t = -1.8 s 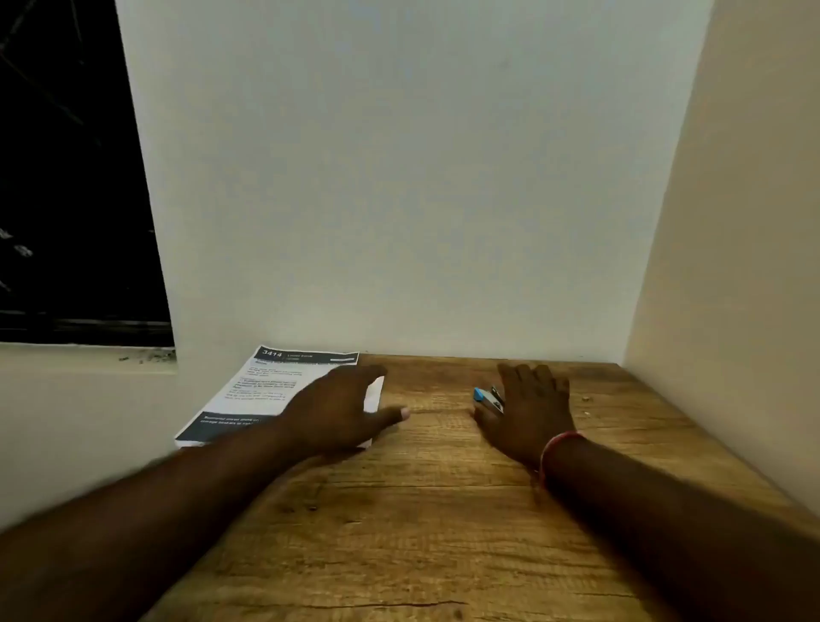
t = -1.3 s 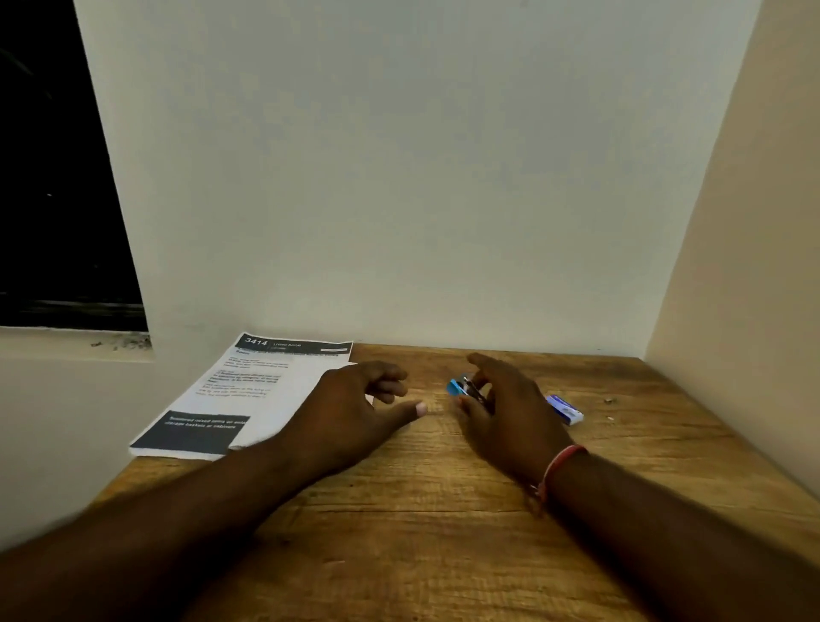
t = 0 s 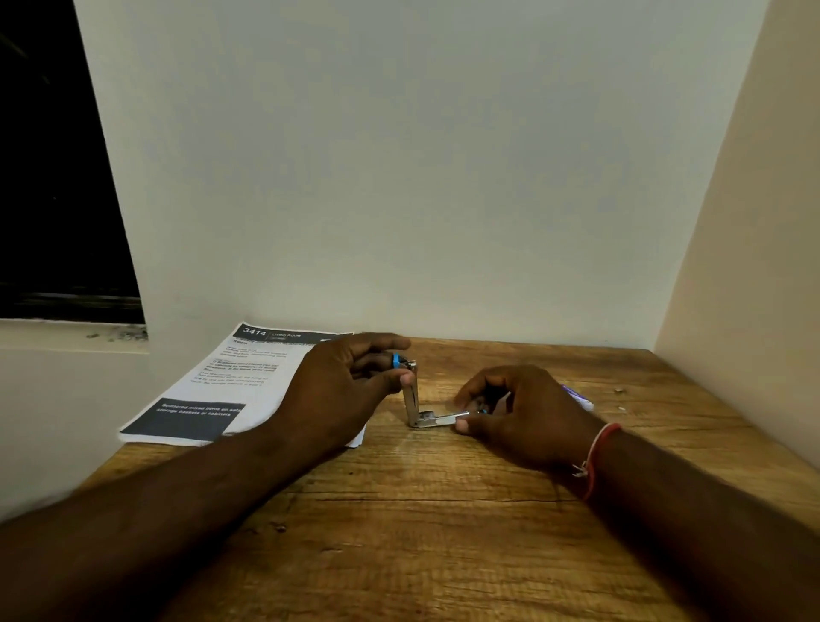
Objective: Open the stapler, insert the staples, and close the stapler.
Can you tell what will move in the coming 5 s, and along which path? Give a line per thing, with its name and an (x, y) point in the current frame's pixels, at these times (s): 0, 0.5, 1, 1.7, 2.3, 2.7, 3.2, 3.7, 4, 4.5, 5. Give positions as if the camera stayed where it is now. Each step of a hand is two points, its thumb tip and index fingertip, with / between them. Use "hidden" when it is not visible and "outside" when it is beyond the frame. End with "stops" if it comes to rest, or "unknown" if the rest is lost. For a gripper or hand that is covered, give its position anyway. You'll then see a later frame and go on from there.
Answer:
small blue and metal stapler: (418, 405) (436, 423) (437, 424) (442, 415) (449, 424) (442, 428) (450, 424) (448, 422) stops
left hand: (411, 376)/(408, 346) (436, 390)/(431, 359) (437, 389)/(435, 362) (409, 403)/(404, 377) (443, 449)/(468, 388) (442, 453)/(459, 400) (437, 440)/(418, 420) (440, 441)/(445, 403) (433, 437)/(412, 423) (442, 447)/(439, 408) (430, 446)/(413, 423)
right hand: (455, 426)/(459, 405) (442, 388)/(435, 376) (441, 385)/(442, 389) (482, 384)/(482, 384) (474, 391)/(472, 392) (471, 396)/(468, 396) (473, 392)/(470, 392) stops

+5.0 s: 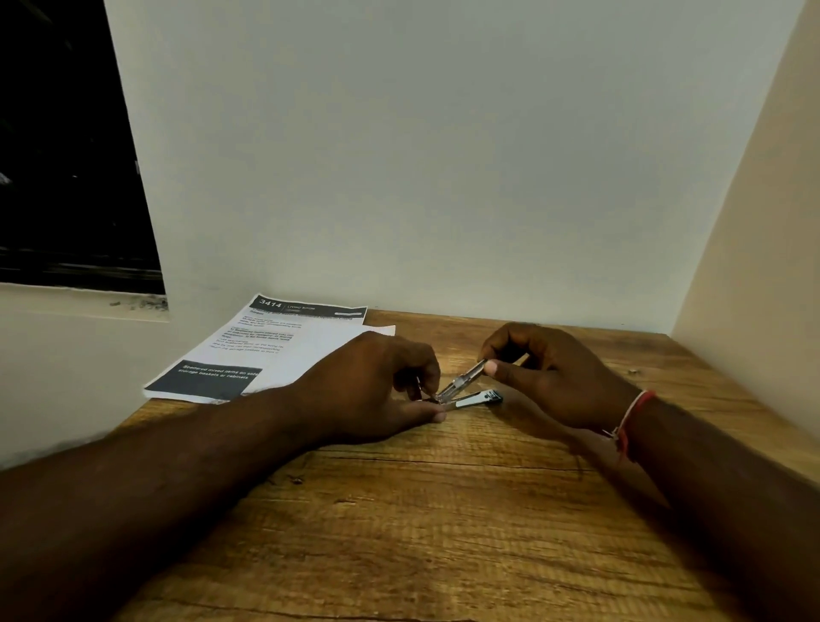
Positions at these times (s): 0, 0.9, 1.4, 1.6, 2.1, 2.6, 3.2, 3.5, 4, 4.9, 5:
small blue and metal stapler: (456, 391) (431, 401) (424, 398) (426, 399) (420, 398) (434, 402) (437, 390) (438, 358) (441, 370) (454, 360) (456, 372)
left hand: (443, 413)/(426, 390) (448, 412)/(447, 391) (442, 409)/(441, 390) (443, 410)/(440, 388) (443, 408)/(442, 389) (448, 412)/(438, 387) (445, 380)/(432, 380) (451, 369)/(438, 362) (435, 406)/(444, 362) (441, 375)/(438, 368) (445, 385)/(436, 377)
right hand: (490, 365)/(488, 365) (470, 387)/(473, 392) (452, 392)/(451, 401) (453, 389)/(453, 398) (452, 394)/(449, 403) (469, 395)/(472, 398) (468, 377)/(463, 395) (476, 355)/(465, 355) (472, 393)/(473, 380) (478, 363)/(467, 362) (478, 367)/(472, 380)

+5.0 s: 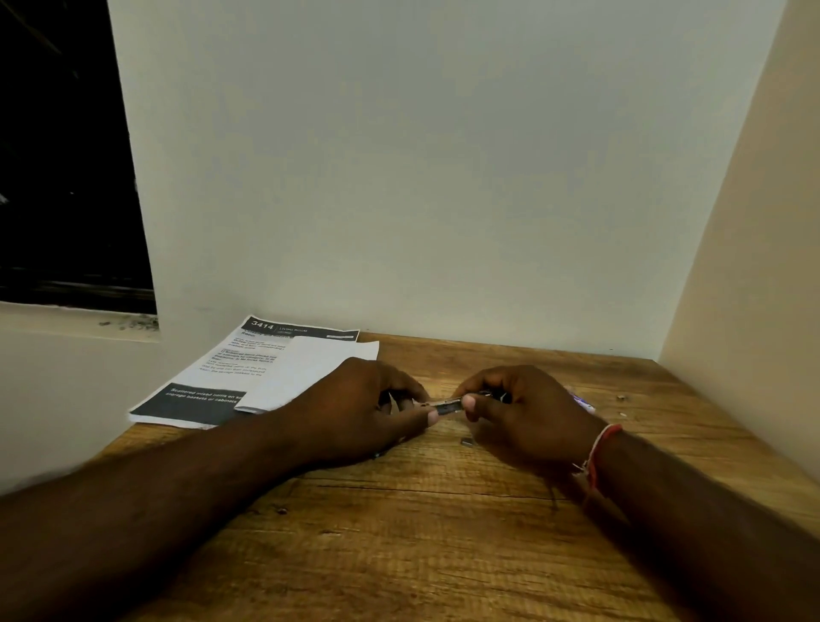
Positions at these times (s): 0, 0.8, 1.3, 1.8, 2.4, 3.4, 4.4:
small blue and metal stapler: (439, 407) (423, 422) stops
small blue staple box: (583, 404) (583, 404) (570, 399) (559, 396) (461, 387) (451, 398) (415, 475)
left hand: (434, 412)/(426, 403) (432, 381)/(417, 405) (429, 375)/(414, 402) (430, 394)/(418, 399) (423, 372)/(422, 364) (439, 431)/(432, 395) (406, 486)/(391, 455)
right hand: (468, 394)/(461, 407) (459, 405)/(453, 415) (520, 380)/(545, 372) (554, 399)/(572, 406) (455, 405)/(452, 339) (444, 414)/(446, 338) (455, 468)/(451, 471)

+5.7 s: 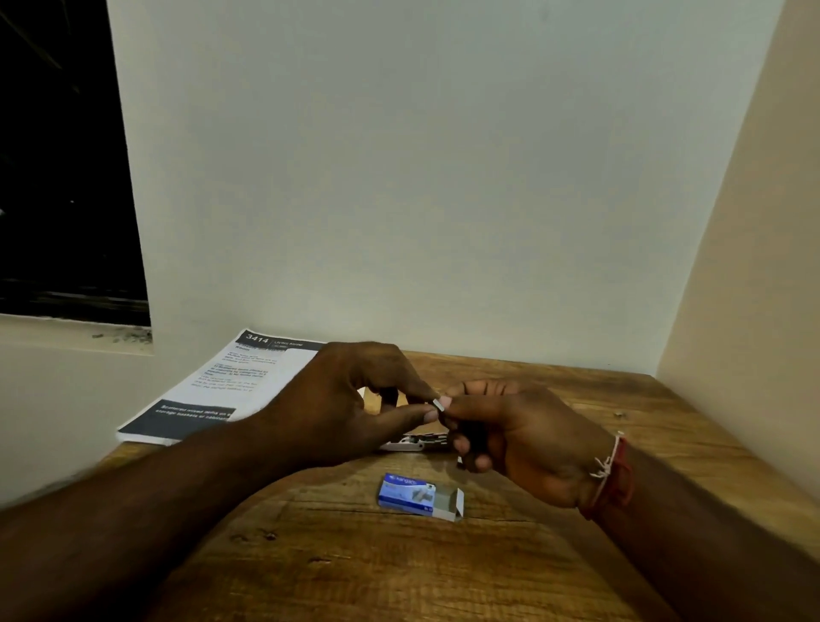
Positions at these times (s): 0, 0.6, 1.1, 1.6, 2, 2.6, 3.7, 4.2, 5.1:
small blue and metal stapler: (416, 442) (416, 442) (416, 442) (481, 442) (491, 442) (483, 444) (435, 447) stops
short strip of staples: (438, 405) (437, 389) (482, 413) (484, 434) (482, 434) (480, 435) hidden hidden hidden
left hand: (428, 412)/(434, 397) (426, 378)/(426, 388) (441, 442)/(450, 403) (456, 447)/(484, 422) (462, 448)/(484, 428) (462, 455)/(448, 438) (425, 457)/(426, 428) (428, 458)/(420, 430) (429, 458)/(421, 432)
right hand: (443, 408)/(435, 425) (442, 404)/(432, 375) (489, 419)/(484, 406) (487, 436)/(480, 424) (488, 436)/(480, 424) (485, 437)/(479, 427) (450, 430)/(438, 424) (447, 437)/(438, 434) (455, 443)/(443, 430)

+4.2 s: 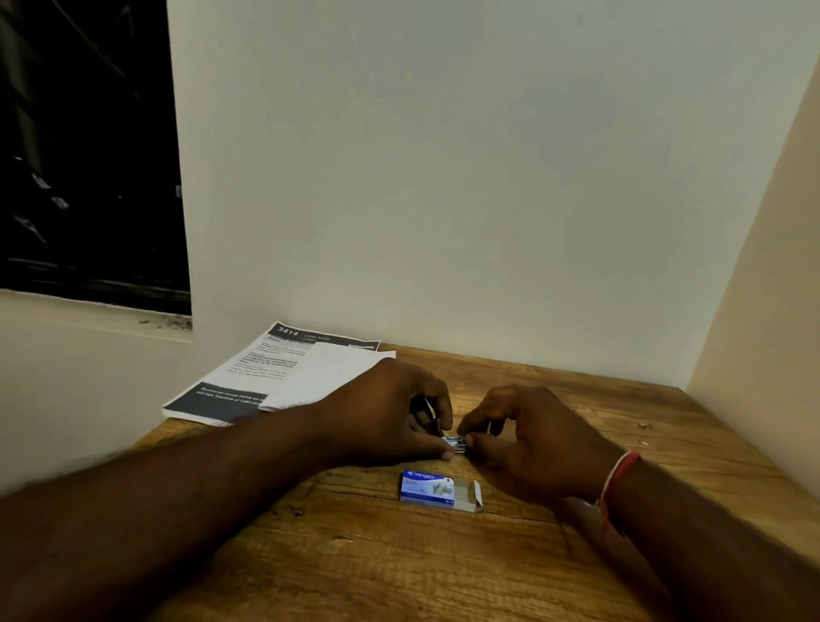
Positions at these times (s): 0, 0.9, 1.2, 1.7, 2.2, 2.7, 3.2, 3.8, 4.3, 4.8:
small blue and metal stapler: (452, 444) (453, 444) (456, 446) (464, 447) (462, 448) (475, 448) (458, 445) stops
left hand: (449, 454)/(442, 426) (450, 453)/(443, 428) (450, 453)/(444, 428) (451, 454)/(446, 428) (457, 440)/(463, 408) (460, 444)/(471, 435) (455, 430)/(458, 412) (448, 446)/(447, 422) (450, 486)/(438, 453) (431, 492)/(429, 465)
right hand: (468, 434)/(460, 431) (475, 441)/(464, 428) (483, 446)/(465, 441) (509, 441)/(497, 436) (485, 447)/(479, 433) (484, 447)/(478, 436) (490, 443)/(484, 433) (499, 438)/(500, 440) (496, 428)/(492, 426) (485, 460)/(484, 457)

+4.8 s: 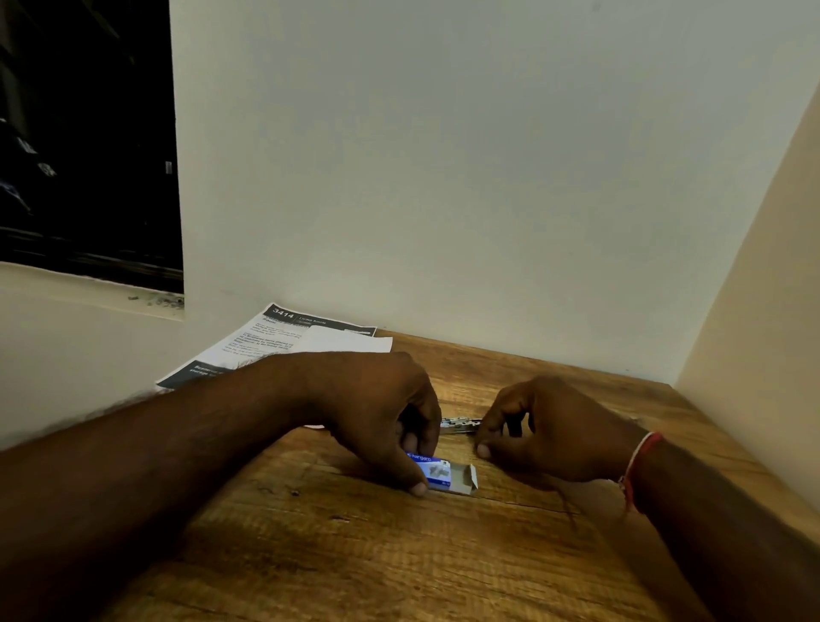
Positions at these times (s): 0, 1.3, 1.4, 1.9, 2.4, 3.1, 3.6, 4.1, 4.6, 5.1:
small blue and metal stapler: (456, 426) (456, 426) (456, 426) (456, 426) (456, 426) (439, 428) (458, 396) (479, 396) (476, 401) (474, 375)
small blue staple box: (437, 475) (441, 466) (443, 465) (445, 463) (573, 418) hidden hidden hidden (612, 422) hidden
left hand: (424, 476)/(423, 449) (422, 473)/(439, 439) (425, 475)/(442, 439) (430, 474)/(442, 436) (437, 427)/(427, 403) (391, 440)/(385, 418) (425, 382)/(416, 372) (454, 387)/(445, 370) (464, 404)/(456, 385) (461, 384)/(449, 370)
right hand: (479, 446)/(478, 444) (471, 461)/(465, 447) (471, 454)/(461, 442) (455, 480)/(459, 456) (574, 434)/(601, 434) (476, 438)/(474, 411) (495, 400)/(496, 390) (484, 382)/(481, 359) (466, 393)/(467, 372) (476, 387)/(472, 362)

